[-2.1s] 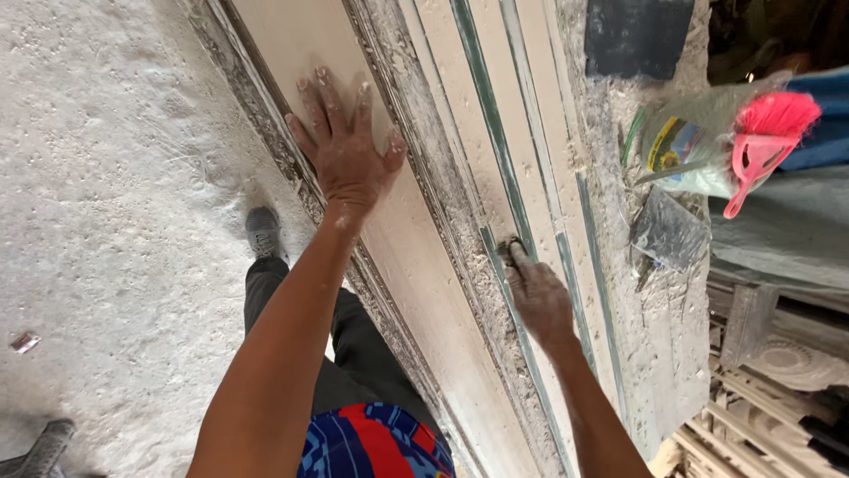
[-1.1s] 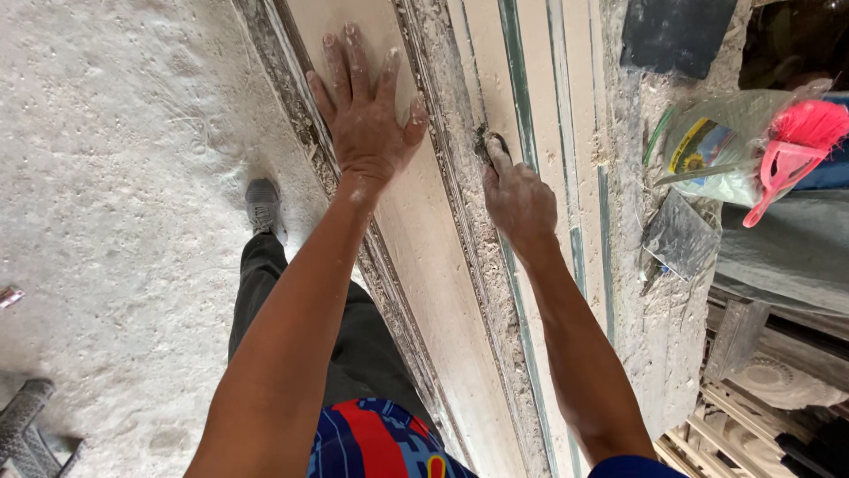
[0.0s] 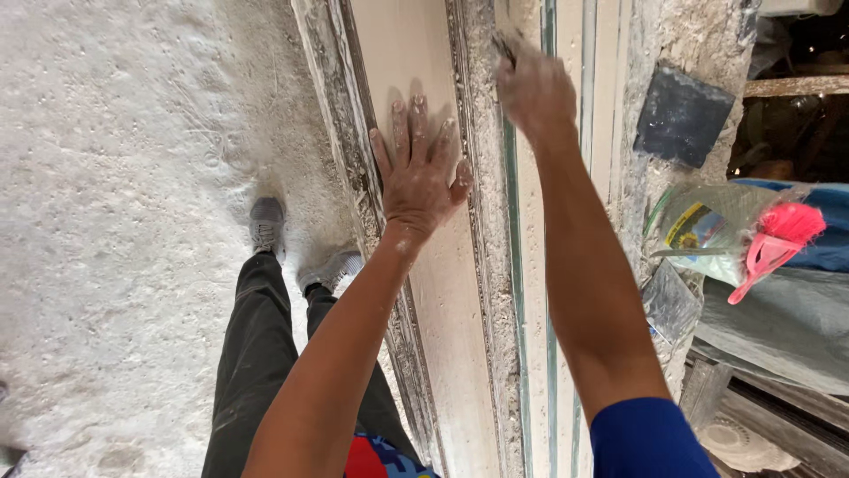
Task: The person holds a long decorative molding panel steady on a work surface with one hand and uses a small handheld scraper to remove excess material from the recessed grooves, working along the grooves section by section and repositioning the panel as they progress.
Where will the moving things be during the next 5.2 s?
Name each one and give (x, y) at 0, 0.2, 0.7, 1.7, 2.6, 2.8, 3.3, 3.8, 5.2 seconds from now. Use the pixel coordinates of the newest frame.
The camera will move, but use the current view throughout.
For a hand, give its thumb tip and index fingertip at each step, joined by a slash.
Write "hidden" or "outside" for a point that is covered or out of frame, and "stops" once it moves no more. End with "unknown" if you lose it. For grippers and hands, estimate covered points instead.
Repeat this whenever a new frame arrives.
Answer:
small metal hand scraper: (504, 48) (517, 133) (509, 47) outside (561, 334) (544, 249) (550, 278) (554, 334) (545, 97)
left hand: (468, 155)/(450, 101) (469, 156)/(449, 103) (465, 157)/(449, 101) (470, 157)/(451, 100) (441, 173)/(408, 118) (435, 167)/(404, 114) (448, 167)/(408, 109) (440, 173)/(398, 114) (438, 179)/(397, 125)
right hand: (494, 45)/(507, 22) (509, 140)/(520, 115) (503, 50)/(518, 18) outside (560, 341)/(565, 323) (548, 254)/(547, 248) (549, 288)/(548, 267) (551, 337)/(555, 318) (546, 97)/(548, 80)

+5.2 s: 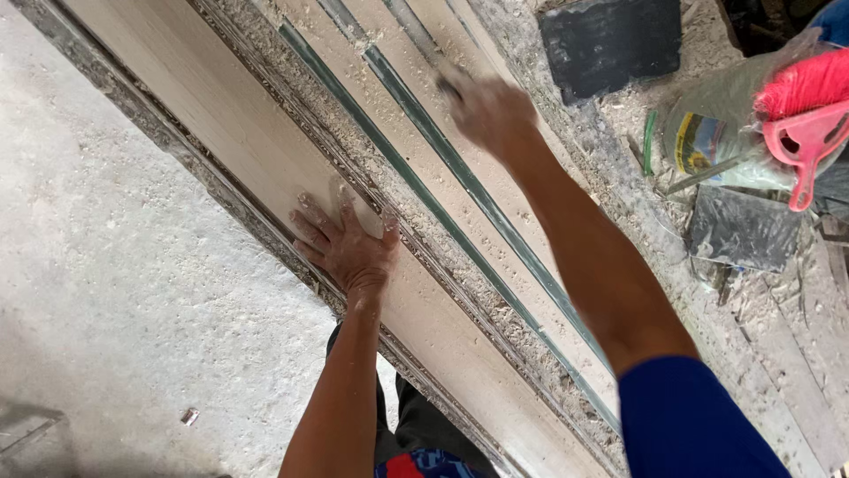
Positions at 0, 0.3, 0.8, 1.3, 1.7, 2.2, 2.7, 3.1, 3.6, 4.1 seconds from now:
small metal hand scraper: (448, 85) (505, 152) (482, 117) (450, 80) (414, 32) (610, 293) (572, 173) (598, 213) (609, 241) (578, 201)
left hand: (391, 212)/(338, 185) (394, 216)/(340, 188) (396, 217)/(344, 188) (397, 214)/(344, 184) (392, 210)/(341, 182) (389, 209)/(322, 179) (377, 206)/(321, 179) (376, 206)/(311, 177) (375, 209)/(317, 180) (375, 213)/(318, 183)
right hand: (446, 86)/(445, 67) (497, 156)/(494, 134) (480, 121)/(478, 101) (450, 88)/(448, 68) (402, 32)/(403, 11) (612, 296)/(609, 277) (573, 175)/(572, 166) (589, 216)/(580, 195) (600, 241)/(598, 221) (571, 203)/(566, 180)

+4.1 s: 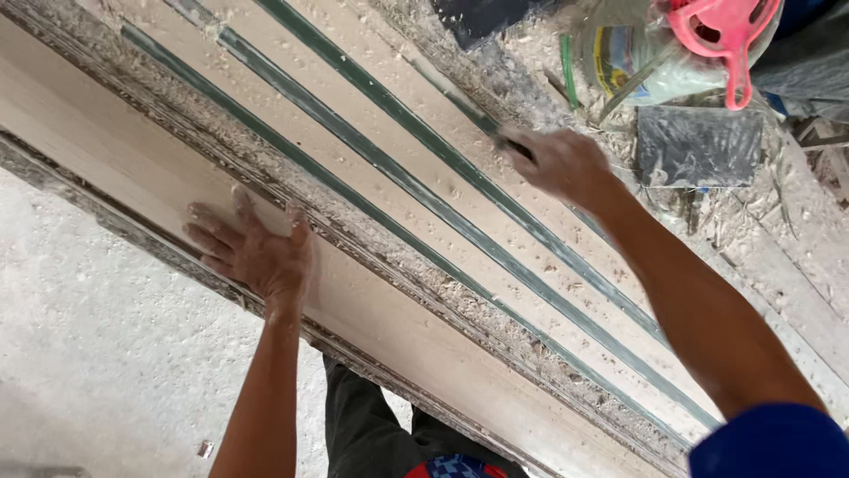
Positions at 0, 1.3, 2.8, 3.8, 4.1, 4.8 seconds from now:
small metal hand scraper: (515, 146) (422, 51) (457, 67) (521, 149) (611, 232) hidden
left hand: (297, 203)/(233, 185) (307, 204)/(246, 187) (318, 207)/(260, 191) (316, 202)/(255, 185) (315, 206)/(250, 187) (282, 203)/(212, 182)
right hand: (506, 149)/(498, 126) (408, 53)/(400, 36) (448, 72)/(449, 56) (517, 152)/(516, 131) (601, 252)/(612, 231) (447, 449)/(452, 447)

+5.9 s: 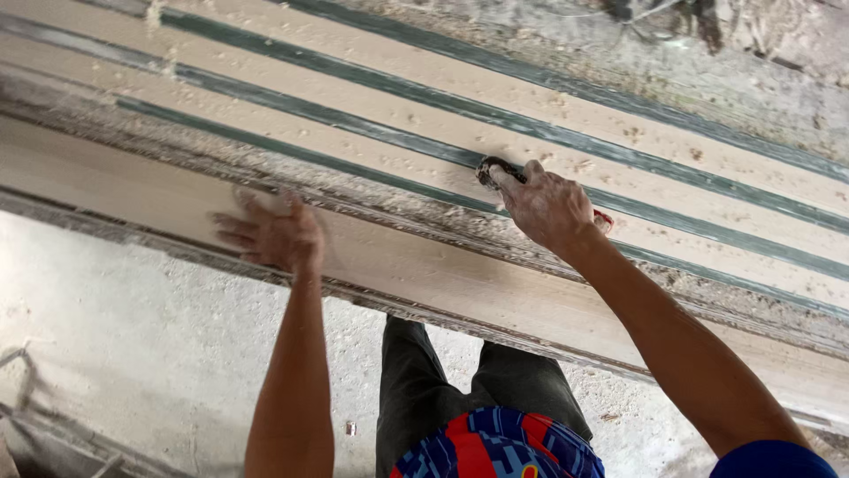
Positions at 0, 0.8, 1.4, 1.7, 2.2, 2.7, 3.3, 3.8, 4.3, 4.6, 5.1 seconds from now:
small metal hand scraper: (496, 171) (388, 143) (195, 54) (180, 45) (234, 45) (219, 45) (138, 9) outside outside outside (106, 36)
left hand: (241, 236)/(211, 204) (239, 170)/(180, 147) (122, 125)/(77, 121) (103, 114)/(78, 116) (39, 84)/(13, 100) (5, 75)/(1, 90) outside (1, 71)/outside outside (2, 75)/outside (17, 77)/outside
right hand: (502, 194)/(492, 171) (383, 157)/(394, 131) (200, 70)/(190, 45) (182, 65)/(173, 46) (237, 62)/(235, 38) (225, 56)/(196, 25) (128, 17)/outside (139, 6)/outside outside outside (116, 53)/(114, 29)

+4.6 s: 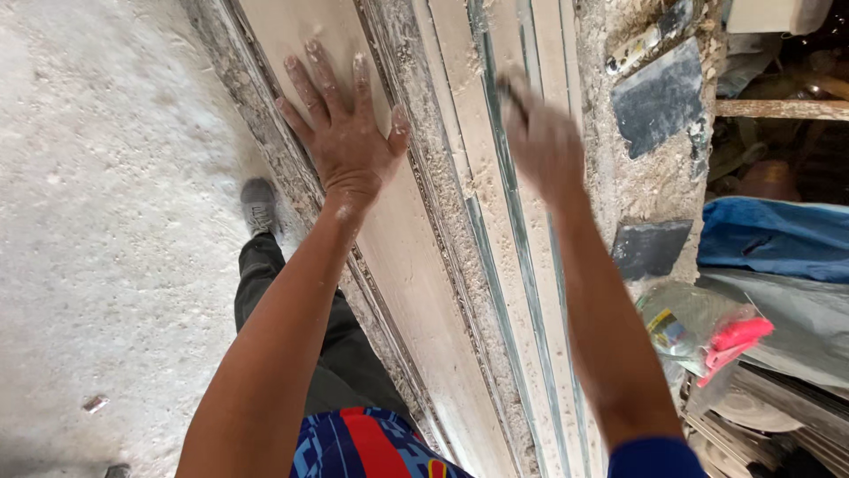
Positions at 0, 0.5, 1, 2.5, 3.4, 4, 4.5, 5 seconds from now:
small metal hand scraper: (512, 93) (460, 140) (466, 123) (463, 113) outside (452, 107) (550, 318) (527, 207)
left hand: (398, 104)/(358, 54) (396, 103)/(357, 53) (400, 102)/(362, 49) (402, 90)/(361, 34) (393, 88)/(358, 26) (397, 97)/(363, 44) (399, 112)/(336, 50) (372, 106)/(320, 55)
right hand: (514, 103)/(517, 82) (458, 164)/(466, 140) (462, 142)/(474, 125) (446, 114)/(460, 83) (424, 1)/outside (447, 118)/(452, 89) (547, 328)/(555, 313) (527, 216)/(535, 198)

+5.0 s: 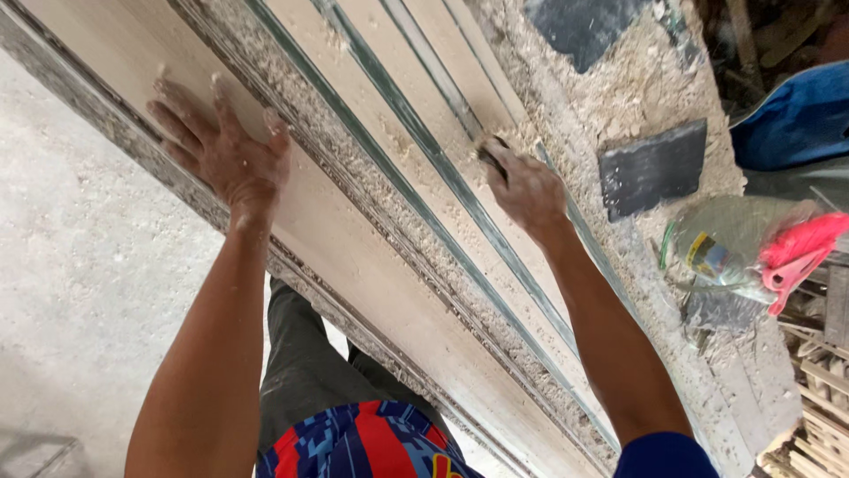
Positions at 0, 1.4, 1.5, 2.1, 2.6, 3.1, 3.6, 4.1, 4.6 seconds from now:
small metal hand scraper: (491, 154) (484, 143) (460, 108) outside (423, 51) (407, 28) (423, 45) (414, 37) (419, 36)
left hand: (274, 102)/(213, 71) (277, 106)/(209, 71) (276, 109)/(209, 75) (278, 112)/(221, 80) (284, 113)/(223, 79) (289, 111)/(226, 75) stops
right hand: (491, 163)/(498, 141) (480, 147)/(477, 124) (459, 120)/(464, 96) outside (416, 52)/(416, 22) (397, 21)/outside (410, 39)/(410, 19) (397, 27)/(403, 6) (403, 35)/(410, 9)

